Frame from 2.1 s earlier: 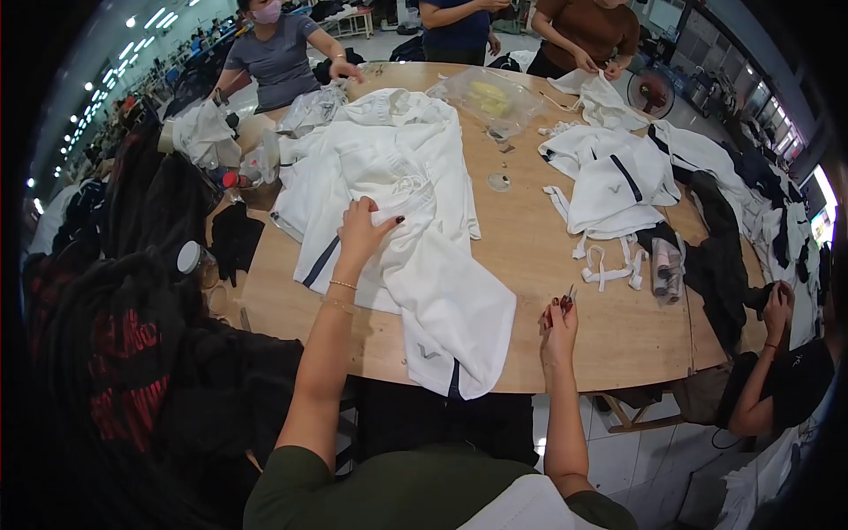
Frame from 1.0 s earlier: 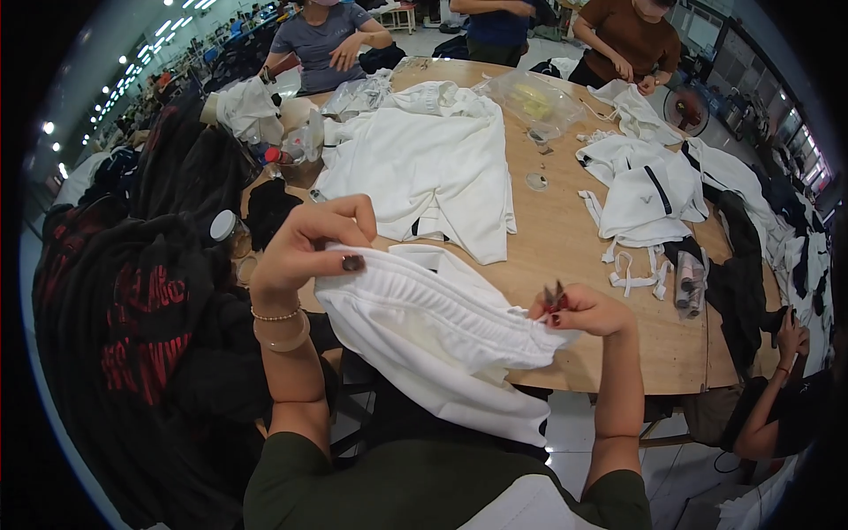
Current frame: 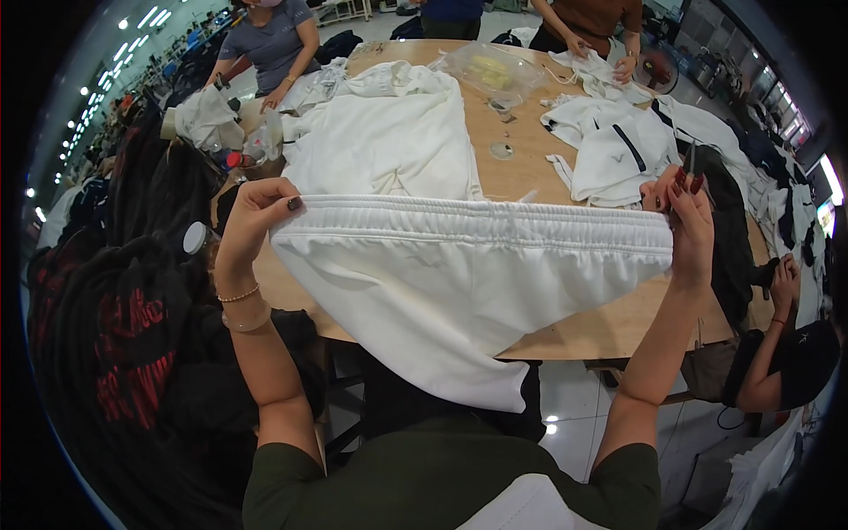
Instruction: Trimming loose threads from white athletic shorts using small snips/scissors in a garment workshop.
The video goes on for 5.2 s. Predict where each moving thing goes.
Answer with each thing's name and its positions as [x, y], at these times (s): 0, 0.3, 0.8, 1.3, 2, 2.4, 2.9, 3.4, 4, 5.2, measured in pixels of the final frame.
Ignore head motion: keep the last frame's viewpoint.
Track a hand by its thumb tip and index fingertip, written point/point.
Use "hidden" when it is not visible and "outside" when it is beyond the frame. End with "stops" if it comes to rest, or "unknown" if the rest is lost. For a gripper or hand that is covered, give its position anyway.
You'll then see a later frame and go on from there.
white athletic shorts: [457, 285] [469, 280] [458, 335] [456, 323] [465, 328] [465, 326] [468, 321] [472, 316] stops
small red thread snips: [688, 175] [717, 174] [586, 203] [499, 225] [501, 253] [489, 238] [529, 288] [509, 294] [512, 296] [587, 246]
left hand: [297, 204]/[297, 210] [308, 205]/[304, 213] [295, 331]/[299, 290] [407, 281]/[394, 258] [444, 299]/[436, 283] [463, 288]/[469, 280] [472, 278]/[467, 254] [475, 281]/[464, 248] [481, 286]/[470, 251] [464, 285]/[458, 249]
right hand: [675, 187]/[665, 203] [720, 193]/[709, 185] [771, 181]/[748, 173] [496, 230]/[500, 223] [499, 259]/[498, 254] [485, 245]/[477, 248] [517, 297]/[529, 290] [502, 302]/[516, 294] [504, 303]/[517, 296] [576, 239]/[570, 238]

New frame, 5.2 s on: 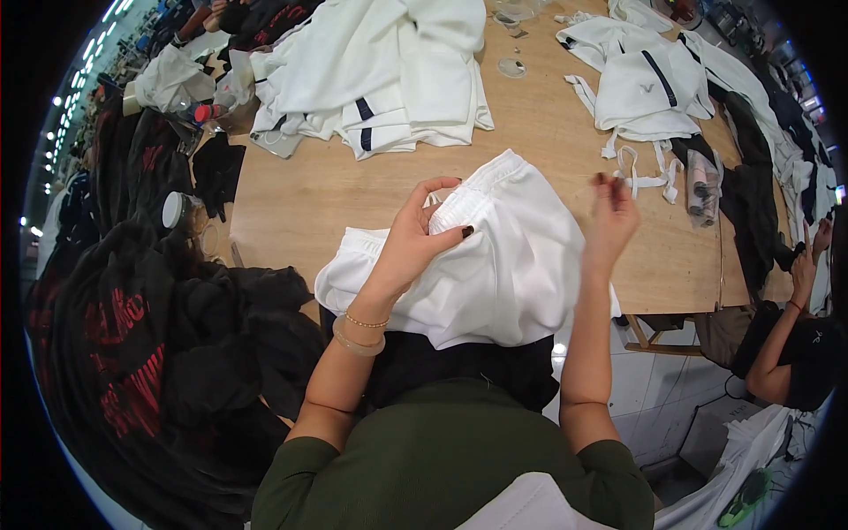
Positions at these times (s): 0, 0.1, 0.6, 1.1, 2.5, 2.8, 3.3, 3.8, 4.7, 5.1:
small red thread snips: [616, 188] [636, 189] [493, 206] [493, 208] [530, 209] [520, 223] [515, 220] [517, 213] [517, 228] [518, 227]
left hand: [470, 232]/[461, 186] [472, 231]/[462, 184] [475, 227]/[469, 185] [473, 227]/[467, 186] [473, 224]/[471, 180] [475, 230]/[473, 181] [479, 228]/[475, 184] [474, 223]/[479, 212] [474, 229]/[489, 213] [475, 227]/[490, 211]
right hand: [604, 178]/[597, 176] [626, 182]/[622, 182] [487, 211]/[494, 209] [487, 208]/[492, 207] [527, 214]/[530, 212] [514, 233]/[530, 224] [507, 230]/[524, 221] [513, 220]/[527, 208] [511, 233]/[526, 228] [510, 232]/[525, 227]

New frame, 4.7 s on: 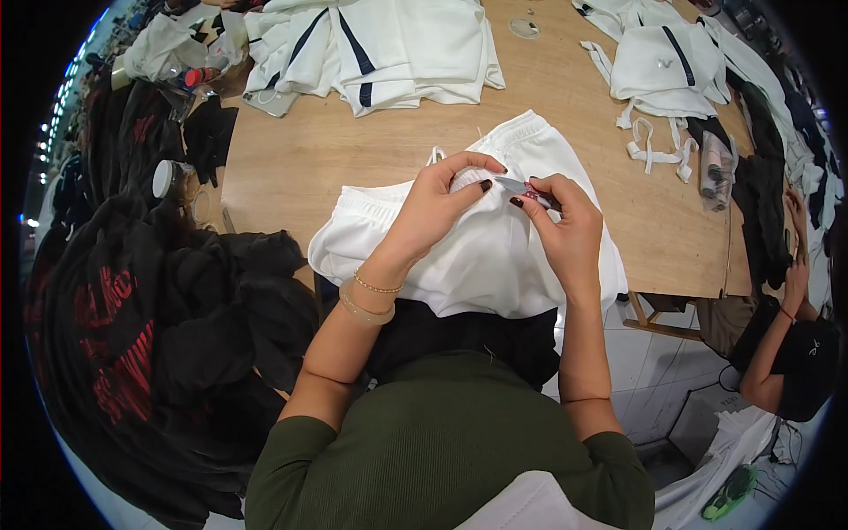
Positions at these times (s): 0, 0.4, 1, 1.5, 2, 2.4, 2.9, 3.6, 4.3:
small red thread snips: [529, 192] [529, 191] [531, 191] [550, 189] [535, 192] [546, 191] [530, 198] [536, 201] [533, 187]
left hand: [482, 191]/[499, 175] [483, 189]/[500, 173] [490, 197]/[495, 149] [489, 183]/[489, 139] [490, 183]/[495, 145] [486, 180]/[487, 152] [489, 180]/[489, 148] [491, 183]/[492, 145] [480, 185]/[492, 181]
right hand: [522, 197]/[538, 193] [521, 196]/[537, 192] [516, 194]/[516, 169] [542, 197]/[551, 183] [526, 202]/[540, 188] [536, 200]/[546, 187] [524, 206]/[538, 192] [530, 209]/[544, 195] [528, 198]/[542, 181]

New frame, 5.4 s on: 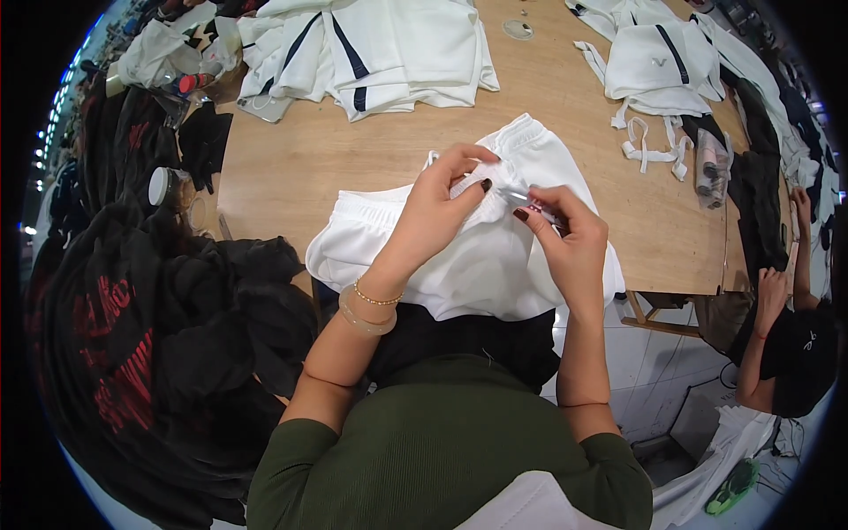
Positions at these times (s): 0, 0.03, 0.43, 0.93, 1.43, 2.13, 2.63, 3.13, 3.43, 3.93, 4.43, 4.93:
white athletic shorts: [480, 245] [480, 245] [477, 248] [485, 239] [471, 254] [474, 272] [399, 297] [451, 225] [450, 234] [448, 234] [434, 218] [447, 221]
small red thread snips: [530, 203] [544, 200] [520, 188] [509, 172] [565, 151] [611, 181] [592, 160] [578, 145] [528, 143] [588, 148] [586, 149] [594, 147]
left hand: [484, 188]/[497, 169] [484, 188]/[494, 162] [484, 193]/[483, 151] [479, 183]/[480, 148] [491, 178]/[484, 167] [397, 233]/[397, 220] [78, 354]/[77, 275] [380, 149]/[369, 120] [478, 182]/[466, 139] [466, 185]/[450, 143] [509, 159]/[497, 138] [443, 69]/[421, 44]
right hand: [528, 210]/[538, 196] [531, 209]/[540, 193] [515, 180]/[513, 170] [497, 174]/[497, 171] [540, 161]/[543, 165] [606, 211]/[593, 208] unknown

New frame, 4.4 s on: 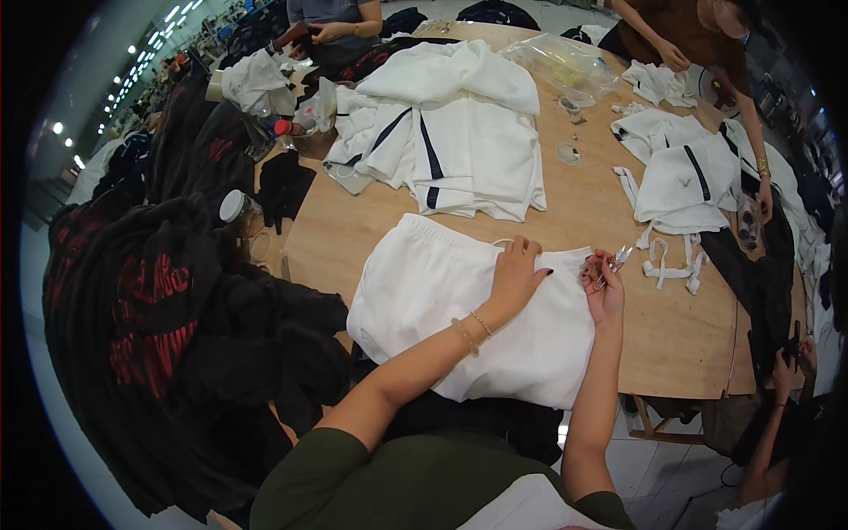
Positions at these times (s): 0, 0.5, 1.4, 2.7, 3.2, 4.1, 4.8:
left hand: [546, 270]/[539, 251] [505, 185]/[491, 160] [509, 226]/[508, 192] [528, 255]/[523, 254] [515, 252]/[514, 248] [522, 266]/[523, 260] [516, 251]/[515, 251]

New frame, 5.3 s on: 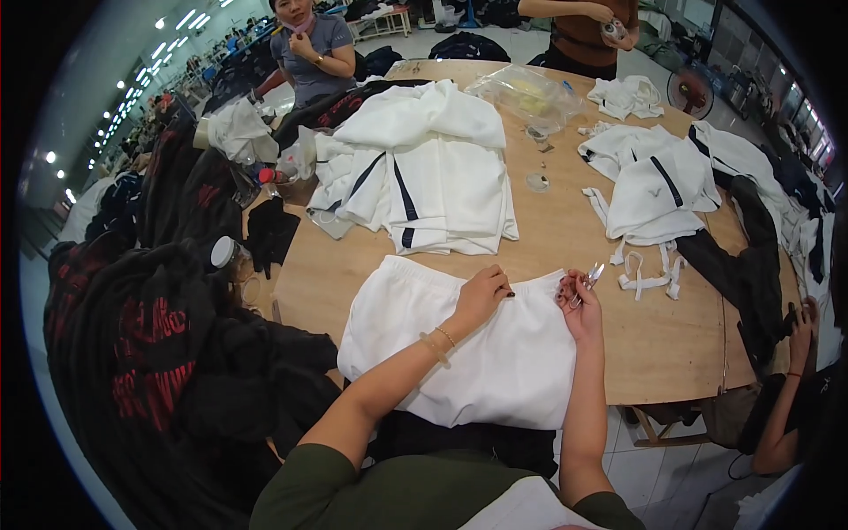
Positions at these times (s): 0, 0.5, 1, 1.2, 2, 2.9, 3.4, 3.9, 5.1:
white athletic shorts: [464, 351] [466, 352] [468, 348] [474, 349] [625, 316] [621, 198] [649, 231] [489, 440] [468, 365]
small red thread snips: [588, 280] [592, 280] [584, 274] [541, 278] [711, 48] hidden hidden hidden [574, 314]
left hand: [510, 293]/[504, 291] [501, 290]/[501, 287] [481, 298]/[475, 281] [451, 288]/[450, 269] [249, 150]/[295, 156] [602, 281]/[573, 216] [497, 192]/[502, 186] [160, 263]/[168, 214] [521, 436]/[522, 454]
right hand: [580, 279]/[573, 274] [583, 281]/[574, 275] [566, 282]/[559, 273] [545, 276]/[541, 271] [708, 89]/[701, 88] unknown

